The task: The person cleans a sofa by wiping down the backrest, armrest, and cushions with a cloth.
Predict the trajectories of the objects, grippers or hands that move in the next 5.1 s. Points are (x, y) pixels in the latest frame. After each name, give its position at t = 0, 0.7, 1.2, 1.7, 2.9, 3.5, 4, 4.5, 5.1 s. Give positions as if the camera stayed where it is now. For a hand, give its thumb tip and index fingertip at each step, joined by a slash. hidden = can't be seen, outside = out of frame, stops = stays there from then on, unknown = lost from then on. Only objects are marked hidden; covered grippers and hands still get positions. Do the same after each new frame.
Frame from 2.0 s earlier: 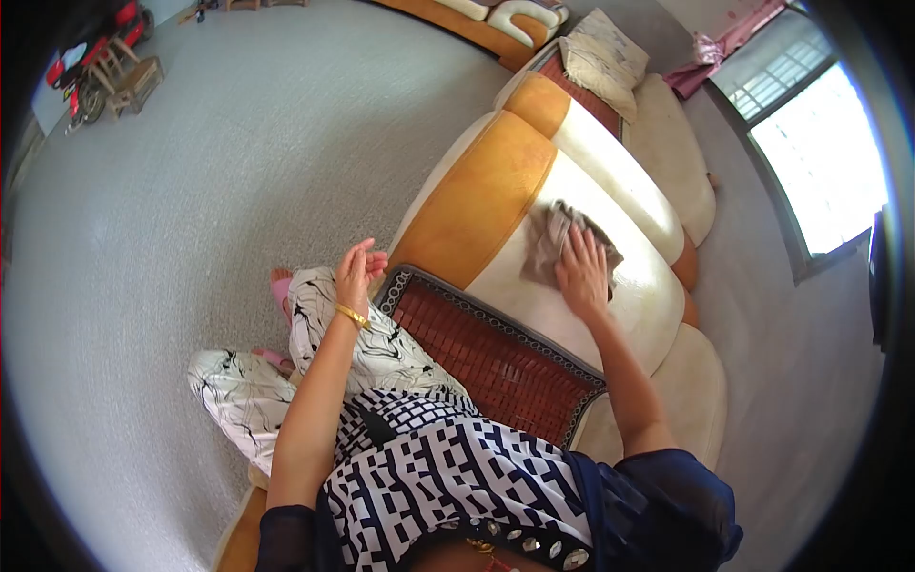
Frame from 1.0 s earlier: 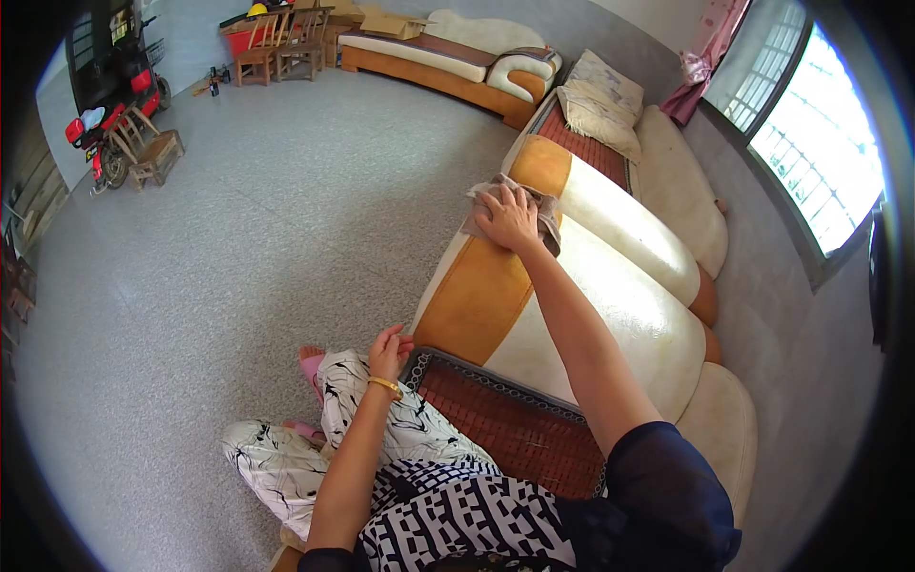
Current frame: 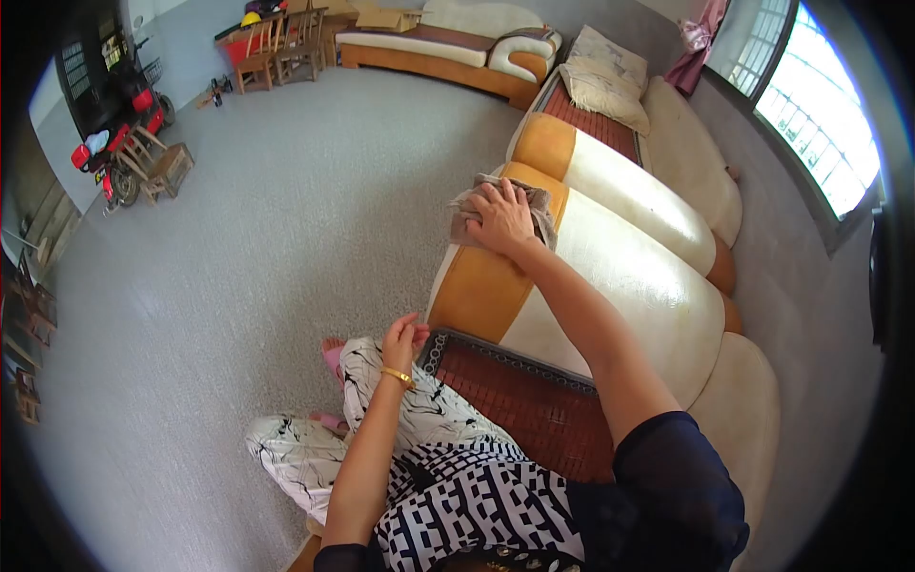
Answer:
gray-brown cleaning cloth: (502, 213) (704, 314) (642, 343) (693, 314) (723, 298) (725, 302) (730, 308) (716, 314) hidden
left hand: (409, 322)/(415, 312) (423, 321)/(427, 313) (489, 311)/(499, 302) (554, 275)/(565, 254) (567, 268)/(573, 233) unknown
right hand: (472, 223)/(474, 198) (695, 300)/(708, 295) (614, 341)/(640, 318) (681, 297)/(696, 284) (705, 271)/(709, 275) (721, 291)/(723, 295) (726, 292)/(726, 293) (712, 304)/(717, 307) unknown

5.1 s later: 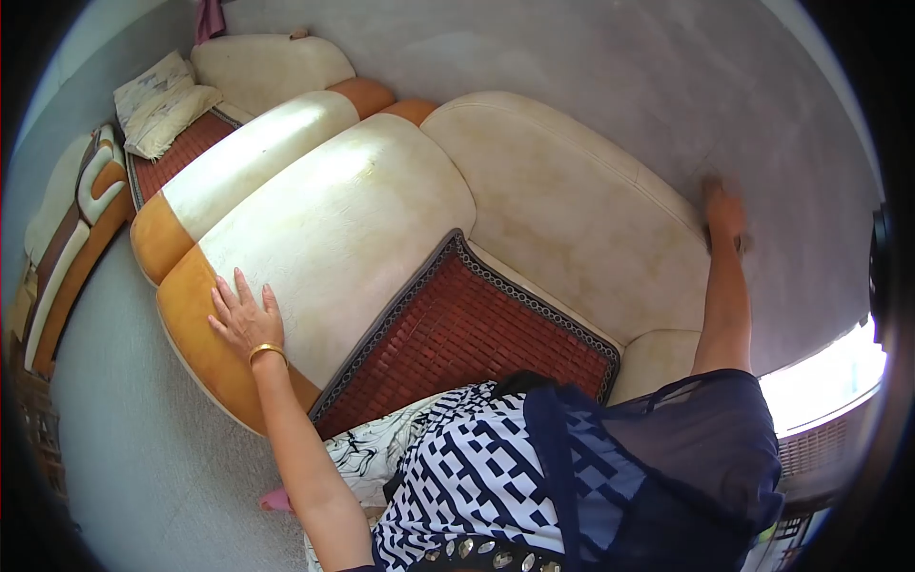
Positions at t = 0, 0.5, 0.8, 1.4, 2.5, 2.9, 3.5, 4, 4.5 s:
gray-brown cleaning cloth: (722, 214) (672, 194) (585, 131) (497, 92) (455, 92) (445, 106) (470, 146) (505, 238) (505, 249)
right hand: (714, 189)/(721, 197) (642, 162)/(647, 164) (549, 115)/(553, 108) (471, 92)/(480, 93) (423, 115)/(429, 115) (420, 130)/(423, 128) (448, 165)/(445, 155) (489, 252)/(482, 241) (488, 261)/(478, 250)

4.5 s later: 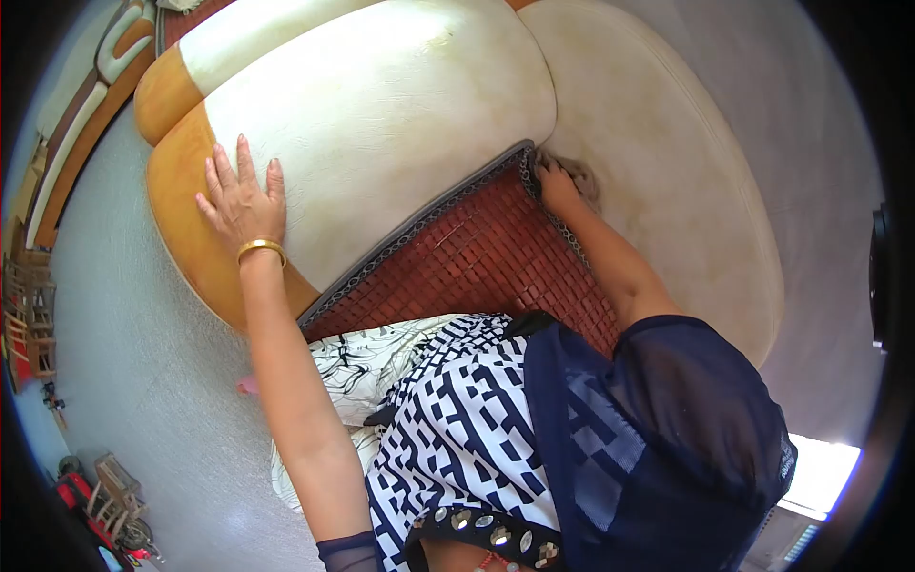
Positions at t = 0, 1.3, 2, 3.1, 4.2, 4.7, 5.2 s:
gray-brown cleaning cloth: (569, 179) (554, 110) (533, 140) (485, 165) (166, 221) (446, 7) (421, 19)
red-brown bamboo seat mat: (465, 267) (486, 271) (479, 272) (448, 285) (431, 282) stops
right hand: (547, 184)/(539, 168) (566, 105)/(580, 92) (549, 142)/(554, 142) (499, 165)/(509, 163) (158, 227)/(147, 223) (435, 5)/outside (407, 10)/(398, 4)

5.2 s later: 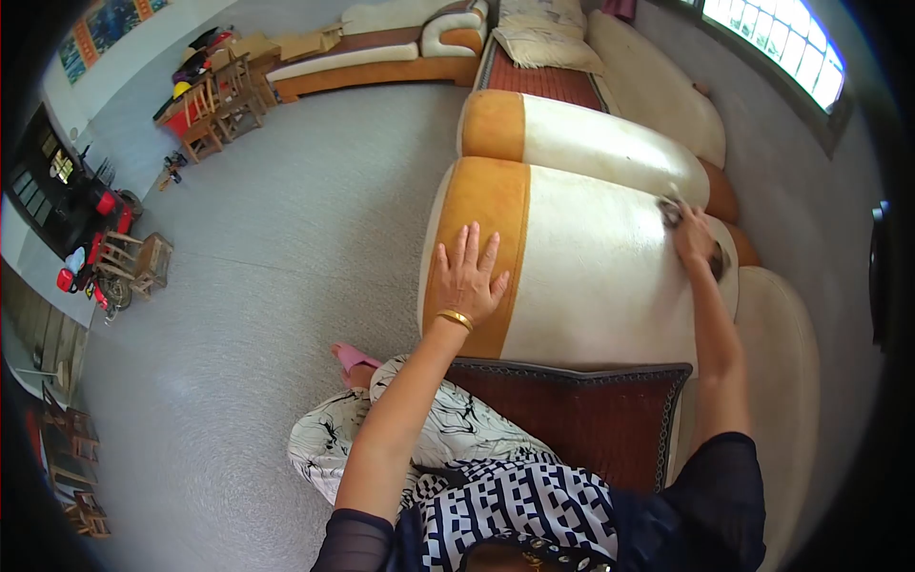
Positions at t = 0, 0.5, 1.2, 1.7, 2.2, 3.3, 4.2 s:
gray-brown cleaning cloth: (689, 232) (513, 171) (583, 212) (719, 263) (596, 293) (475, 162) (459, 189)
right hand: (686, 218)/(682, 208) (489, 166)/(482, 160) (572, 217)/(569, 197) (719, 256)/(724, 245) (583, 313)/(574, 285) (445, 166)/(448, 170) (426, 266)/(430, 261)

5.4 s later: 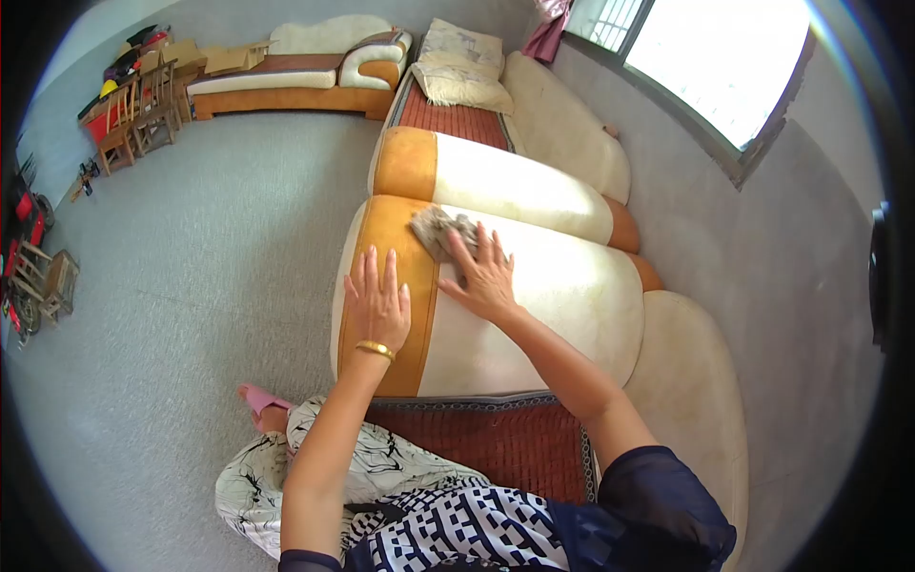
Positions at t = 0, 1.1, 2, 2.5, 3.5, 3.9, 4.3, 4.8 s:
gray-brown cleaning cloth: (448, 235) (588, 253) (526, 211) (629, 245) (676, 284) (663, 281) (714, 326) (737, 396)
right hand: (447, 281)/(457, 233) (579, 251)/(584, 252) (521, 221)/(515, 218) (629, 247)/(632, 247) (653, 283)/(661, 282) (640, 282)/(645, 277) (724, 331)/(726, 326) (738, 387)/(742, 383)

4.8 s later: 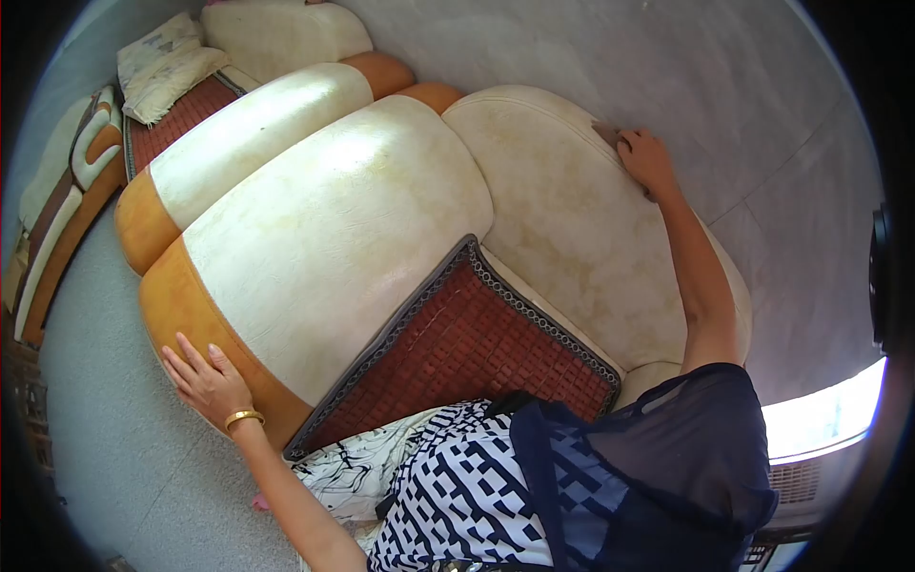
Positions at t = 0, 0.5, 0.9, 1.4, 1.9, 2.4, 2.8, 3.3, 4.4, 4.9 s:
gray-brown cleaning cloth: (625, 150) (509, 91) (509, 104) (650, 223) (575, 145) (488, 93) (471, 104) (491, 148) (516, 216) (514, 236)
right hand: (619, 141)/(620, 133) (485, 90)/(478, 85) (508, 112)/(494, 105) (647, 236)/(634, 217) (569, 151)/(554, 133) (473, 99)/(472, 93) (442, 118)/(444, 109) (476, 164)/(472, 147) (497, 226)/(499, 208) (497, 251)/(499, 237)

